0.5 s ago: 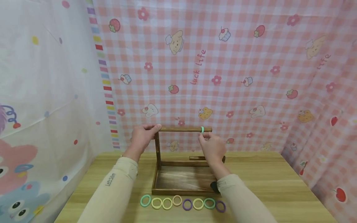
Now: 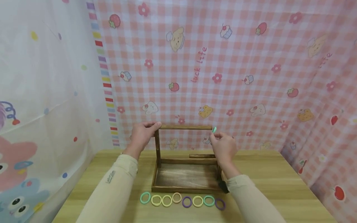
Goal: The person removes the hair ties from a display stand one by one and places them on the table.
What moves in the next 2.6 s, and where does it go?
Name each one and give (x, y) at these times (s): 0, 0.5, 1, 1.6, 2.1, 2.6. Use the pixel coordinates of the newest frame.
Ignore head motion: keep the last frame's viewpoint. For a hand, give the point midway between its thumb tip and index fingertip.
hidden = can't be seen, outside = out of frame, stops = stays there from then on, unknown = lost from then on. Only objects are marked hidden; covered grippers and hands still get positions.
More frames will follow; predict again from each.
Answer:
mint green hair tie: (214, 130) (199, 143) (168, 162) (138, 193) (133, 198) (136, 194)
right hand: (209, 133) (196, 146) (170, 165) (143, 192) (139, 197) (144, 192)

